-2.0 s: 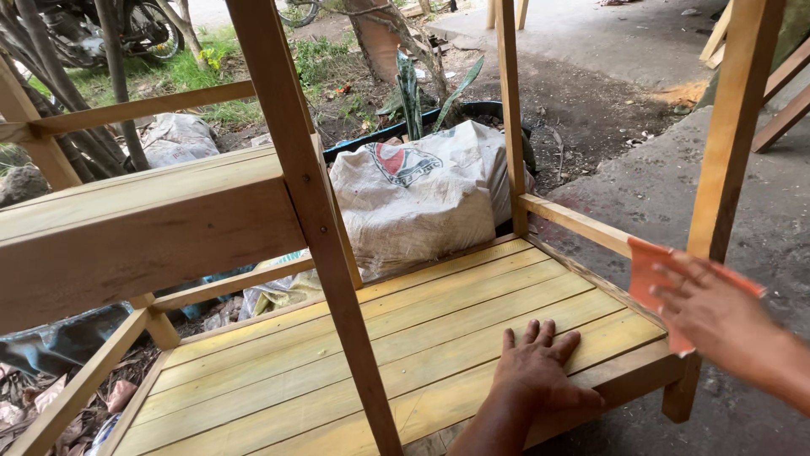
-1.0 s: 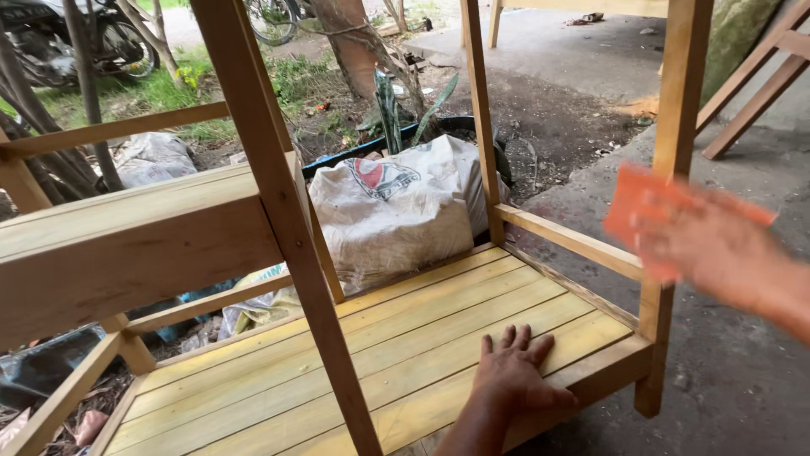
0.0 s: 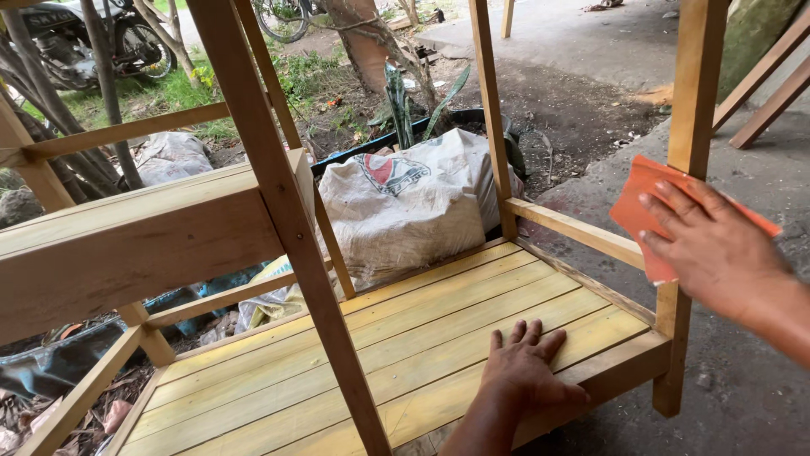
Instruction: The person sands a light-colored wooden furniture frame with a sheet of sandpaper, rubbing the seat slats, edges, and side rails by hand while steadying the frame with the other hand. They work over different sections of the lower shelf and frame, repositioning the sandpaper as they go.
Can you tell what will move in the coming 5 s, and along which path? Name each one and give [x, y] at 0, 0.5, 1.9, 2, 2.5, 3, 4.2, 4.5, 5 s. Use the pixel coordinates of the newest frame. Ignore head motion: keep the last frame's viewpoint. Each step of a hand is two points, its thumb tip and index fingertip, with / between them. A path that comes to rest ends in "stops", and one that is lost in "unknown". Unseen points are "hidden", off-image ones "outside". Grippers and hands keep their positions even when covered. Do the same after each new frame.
orange sandpaper sheet: [677, 213] [683, 297] [664, 164] [659, 155] [638, 267] [658, 298] [663, 248] [685, 235] [685, 247]
right hand: [699, 259]/[652, 238] [708, 351]/[711, 324] [685, 216]/[650, 174] [643, 223]/[633, 154] [668, 291]/[634, 261] [658, 321]/[641, 280] [670, 284]/[635, 237] [647, 275]/[665, 231] [651, 289]/[661, 253]

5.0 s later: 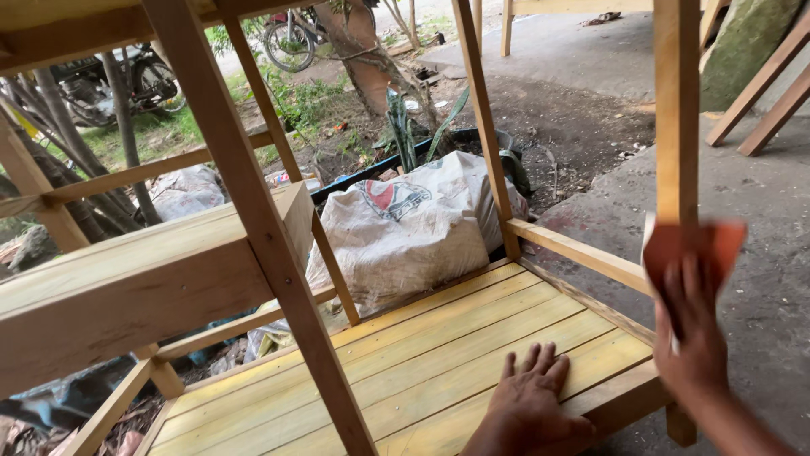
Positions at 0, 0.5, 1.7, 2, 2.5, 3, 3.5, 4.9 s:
orange sandpaper sheet: [691, 263] [698, 268] [693, 348] [700, 212] [693, 280] [697, 247] [695, 260] [722, 419]
left hand: [594, 432]/[563, 352] [626, 408]/[581, 345] stops
right hand: [659, 307]/[667, 270] [663, 314]/[678, 279] [659, 377]/[669, 345] [672, 264]/[683, 229] [658, 324]/[669, 293] [668, 293]/[675, 259] [666, 300]/[676, 265] [705, 404]/[701, 402]

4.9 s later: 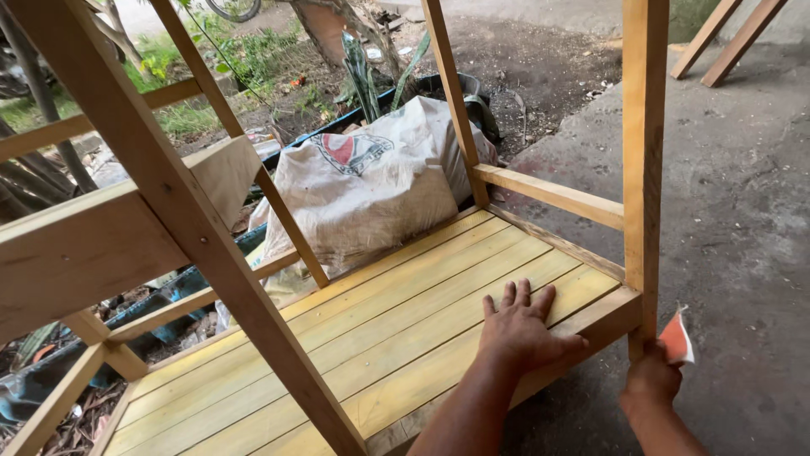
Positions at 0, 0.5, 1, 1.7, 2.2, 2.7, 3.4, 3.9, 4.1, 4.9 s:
orange sandpaper sheet: [675, 339] [671, 349] [672, 348] [668, 298] [675, 273] [669, 304] [665, 292] [674, 253] [664, 251] [669, 299]
right hand: [660, 328]/[657, 326] [664, 319]/[675, 309] [646, 317]/[656, 312] [665, 285]/[642, 289] [685, 254]/[652, 248] [666, 279]/[639, 286] [668, 274]/[647, 272] [687, 231]/[659, 226] [676, 225]/[650, 222] [671, 272]/[645, 272]

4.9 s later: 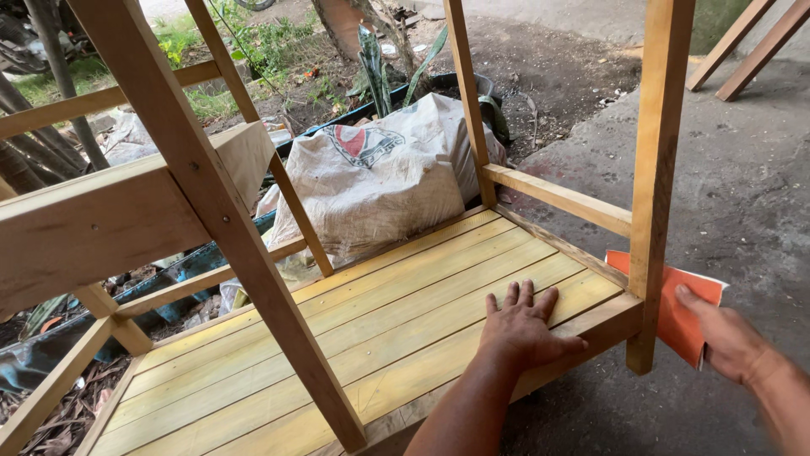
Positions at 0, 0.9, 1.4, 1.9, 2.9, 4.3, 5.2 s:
orange sandpaper sheet: [676, 308] [692, 194] [689, 158] [693, 150] [692, 230] [676, 314] [670, 287]
right hand: [680, 281]/[653, 280] [712, 172]/[682, 164] [709, 134]/[675, 132] [717, 137]/[681, 128] [712, 221]/[684, 205] [669, 312]/[658, 303] [641, 298]/[661, 258]

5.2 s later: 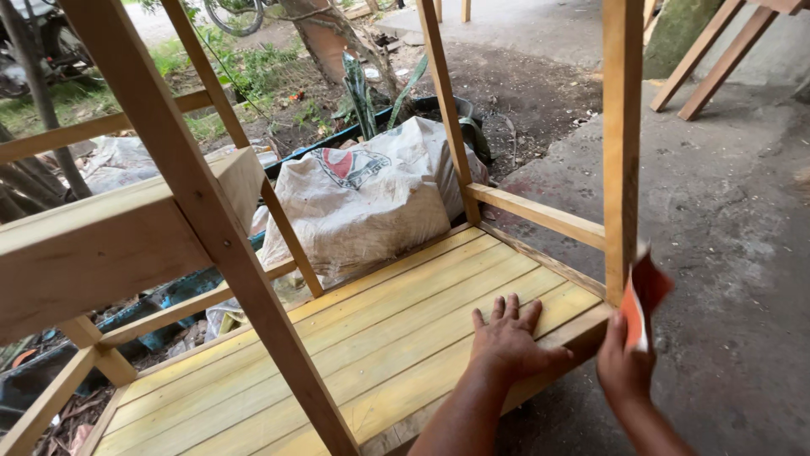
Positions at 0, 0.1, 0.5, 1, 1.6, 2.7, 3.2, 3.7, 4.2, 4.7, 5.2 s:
orange sandpaper sheet: [644, 294] [643, 300] [622, 244] [631, 222] [614, 268] [622, 253] [615, 230] [620, 318] [609, 311] [590, 323] [607, 334]
left hand: [572, 357]/[535, 299] [571, 359]/[535, 301] [574, 358]/[538, 300] [576, 360]/[539, 300] [575, 358]/[538, 300] [570, 358]/[536, 300] [569, 359]/[534, 299] [572, 361]/[557, 301] stops
right hand: [619, 305]/[635, 267] [614, 315]/[626, 273] [587, 277]/[599, 239] [601, 263]/[609, 226] [593, 298]/[594, 260] [602, 291]/[605, 252] [613, 284]/[598, 237] [593, 351]/[601, 316] [589, 350]/[585, 316] [589, 365]/[582, 332] [598, 371]/[606, 331]

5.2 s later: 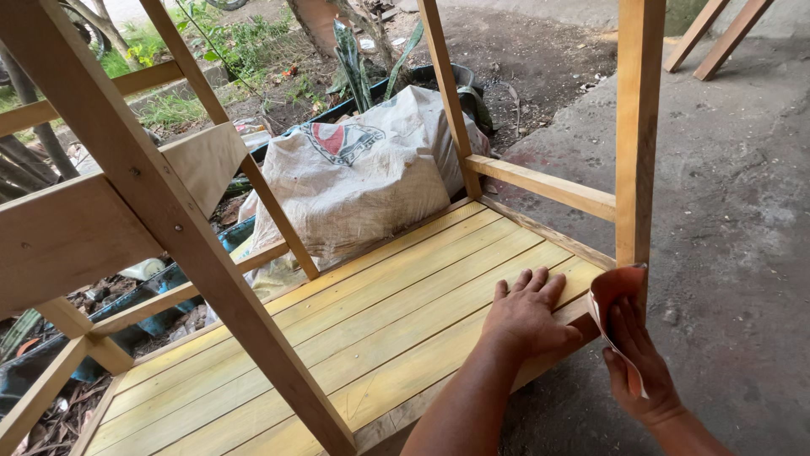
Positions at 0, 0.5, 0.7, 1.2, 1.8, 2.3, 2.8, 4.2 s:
orange sandpaper sheet: [616, 307] [616, 297] [617, 298] [616, 288] [611, 277] [606, 265] [612, 307] [609, 363]
right hand: [607, 344]/[616, 304] [609, 336]/[607, 297] [609, 333]/[611, 295] [607, 328]/[606, 290] [602, 321]/[608, 282] [603, 309]/[606, 271] [608, 343]/[615, 303] [613, 363]/[588, 330]

